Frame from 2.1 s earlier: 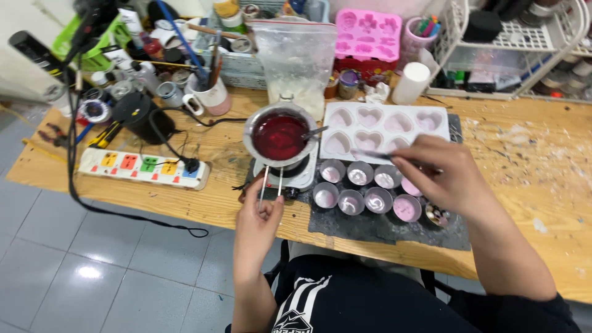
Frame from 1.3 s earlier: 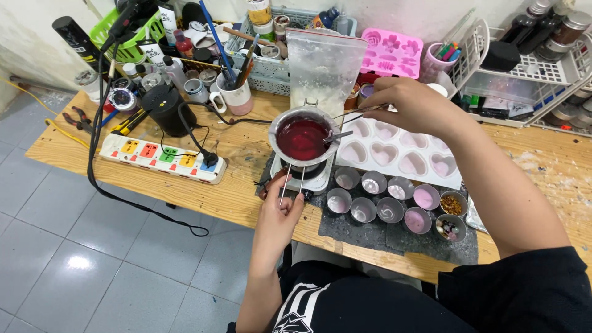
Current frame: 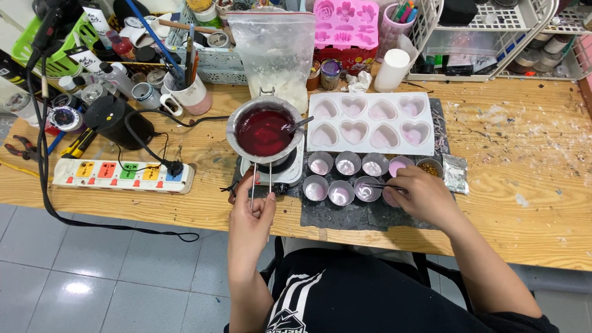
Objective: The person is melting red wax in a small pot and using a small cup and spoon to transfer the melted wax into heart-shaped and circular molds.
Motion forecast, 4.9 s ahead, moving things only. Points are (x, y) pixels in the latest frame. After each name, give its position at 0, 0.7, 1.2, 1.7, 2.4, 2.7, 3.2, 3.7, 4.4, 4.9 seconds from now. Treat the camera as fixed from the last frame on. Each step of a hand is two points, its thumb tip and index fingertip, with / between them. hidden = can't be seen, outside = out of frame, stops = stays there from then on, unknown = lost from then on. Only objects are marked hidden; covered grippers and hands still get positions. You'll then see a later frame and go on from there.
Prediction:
metal tweezers: (383, 186) (381, 184) (381, 186) (378, 185) (312, 109) (309, 105) (432, 146) (436, 163) (294, 103) (308, 103)
small metal cup with pink wax: (400, 166) (400, 166) (400, 166) (400, 166) (400, 166) (400, 166) (400, 166) (400, 166) (267, 121) (244, 136)
left hand: (272, 196)/(257, 174) (276, 197)/(261, 175) (274, 196)/(259, 176) (275, 198)/(260, 176) (274, 200)/(260, 179) (273, 200)/(260, 179) (274, 200)/(262, 179) (275, 200)/(261, 178) (255, 197)/(272, 186) (254, 195)/(272, 185)
right hand: (388, 192)/(391, 187) (388, 192)/(387, 181) (390, 191)/(388, 185) (386, 192)/(383, 182) (327, 112)/(324, 102) (323, 105)/(319, 97) (437, 151)/(443, 145) (438, 163)/(440, 161) (308, 103)/(309, 99) (319, 113)/(322, 103)

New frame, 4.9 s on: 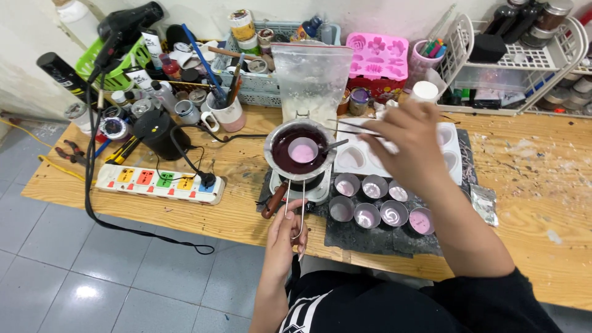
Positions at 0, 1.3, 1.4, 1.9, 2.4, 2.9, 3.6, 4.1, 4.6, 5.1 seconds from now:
metal tweezers: (356, 129) (366, 208) stops
small metal spoon: (334, 145) (323, 145) (321, 142) (323, 140) (323, 133) (331, 139) (312, 145) (314, 135) (314, 136) (304, 141)
small metal cup with pink wax: (302, 150) (302, 150) (302, 150) (291, 159) (285, 152) (296, 151) (292, 157) (302, 145) (300, 150) (291, 147)
right hand: (362, 138)/(366, 129) (335, 138)/(329, 138) (328, 141)/(321, 134) (330, 139)/(330, 136) (347, 123)/(342, 125) (339, 129)/(332, 130) (335, 152)/(334, 148) (326, 148)/(325, 141) (335, 151)/(333, 145) (319, 162)/(312, 150)

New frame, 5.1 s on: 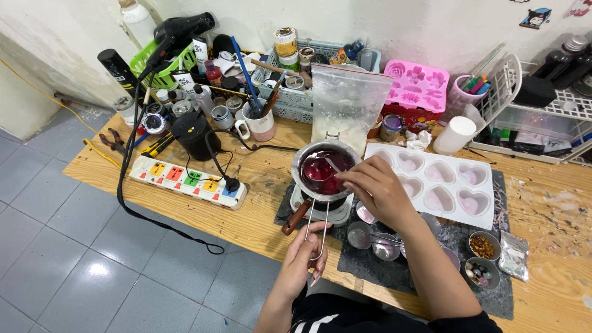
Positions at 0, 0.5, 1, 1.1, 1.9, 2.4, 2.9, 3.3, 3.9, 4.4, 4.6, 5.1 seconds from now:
small metal spoon: (331, 164) (334, 166) (338, 171) (336, 167) (343, 168) (332, 173) (334, 165) (339, 171) (334, 171) (336, 164) (331, 169) (340, 162)
small metal cup with pink wax: (319, 171) (324, 176) (326, 177) (324, 172) (330, 178) (322, 177) (324, 168) (327, 178) (323, 178) (326, 169) (321, 175) (328, 167)
left hand: (313, 233)/(330, 225) (316, 232)/(335, 226) (309, 225)/(335, 223) (311, 227)/(335, 224) (316, 225)/(340, 222) stops
right hand: (345, 187)/(338, 174) (353, 190)/(343, 177) (355, 191)/(348, 180) (348, 190)/(344, 178) (359, 187)/(355, 178) (348, 190)/(345, 183) (346, 185)/(343, 176) (352, 186)/(349, 180) (348, 187)/(345, 180) (349, 188)/(342, 176) (345, 187)/(341, 179) (353, 186)/(346, 175)

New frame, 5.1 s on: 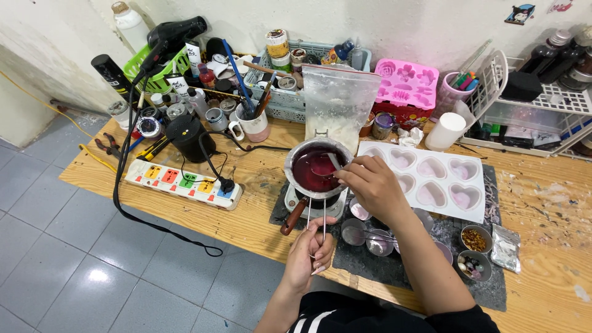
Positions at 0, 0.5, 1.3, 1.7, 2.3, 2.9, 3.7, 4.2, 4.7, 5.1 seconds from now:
small metal spoon: (333, 160) (334, 170) (325, 176) (332, 163) (342, 166) (324, 165) (317, 170) (324, 171) (331, 172) (330, 172)
small metal cup with pink wax: (322, 166) (323, 177) (315, 179) (325, 173) (317, 163) (315, 170) (310, 175) (311, 172) (319, 178) (320, 179)
right hand: (346, 183)/(339, 172) (348, 187)/(343, 180) (345, 192)/(338, 183) (347, 184)/(339, 175) (354, 182)/(354, 177) (336, 183)/(330, 175) (322, 175)/(321, 168) (324, 170)/(317, 164) (344, 197)/(336, 186) (351, 200)/(337, 186)

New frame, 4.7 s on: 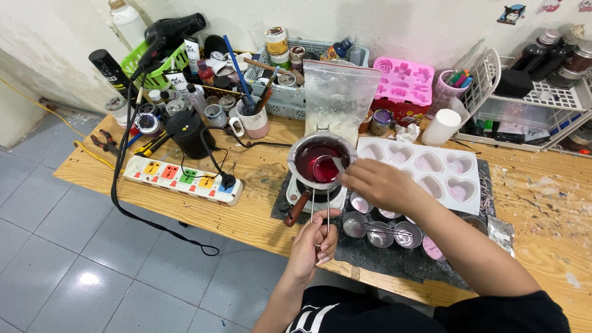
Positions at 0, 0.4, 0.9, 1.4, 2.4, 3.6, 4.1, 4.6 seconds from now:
left hand: (318, 218)/(340, 215) (317, 216)/(339, 215) (313, 205)/(341, 207) stops
right hand: (349, 187)/(342, 176) (356, 190)/(343, 176) (344, 177)/(339, 169) (353, 165)/(350, 158) (348, 179)/(337, 169) (351, 175)/(344, 167) (342, 186)/(333, 176) (351, 172)/(343, 164)

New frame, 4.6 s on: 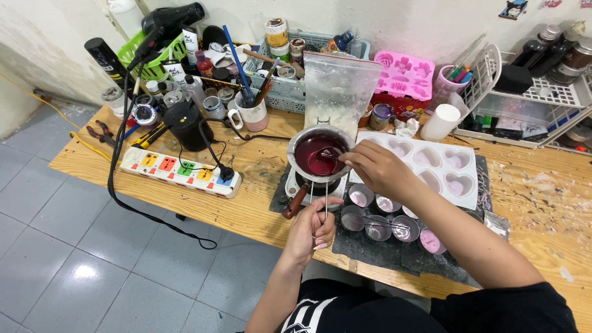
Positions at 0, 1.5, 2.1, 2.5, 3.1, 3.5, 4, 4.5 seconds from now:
small metal spoon: (335, 153) (339, 158) (349, 147) (344, 149) (354, 162) (354, 154) (357, 165) (355, 161)
small metal cup with pink wax: (327, 157) (329, 165) (321, 168) (322, 167) (317, 150) stops
right hand: (351, 166)/(343, 158) (354, 175)/(349, 166) (368, 161)/(364, 155) (361, 174)/(347, 162) (379, 185)/(370, 175) (373, 177)/(365, 166) (382, 193)/(378, 162) (390, 227)/(386, 214)

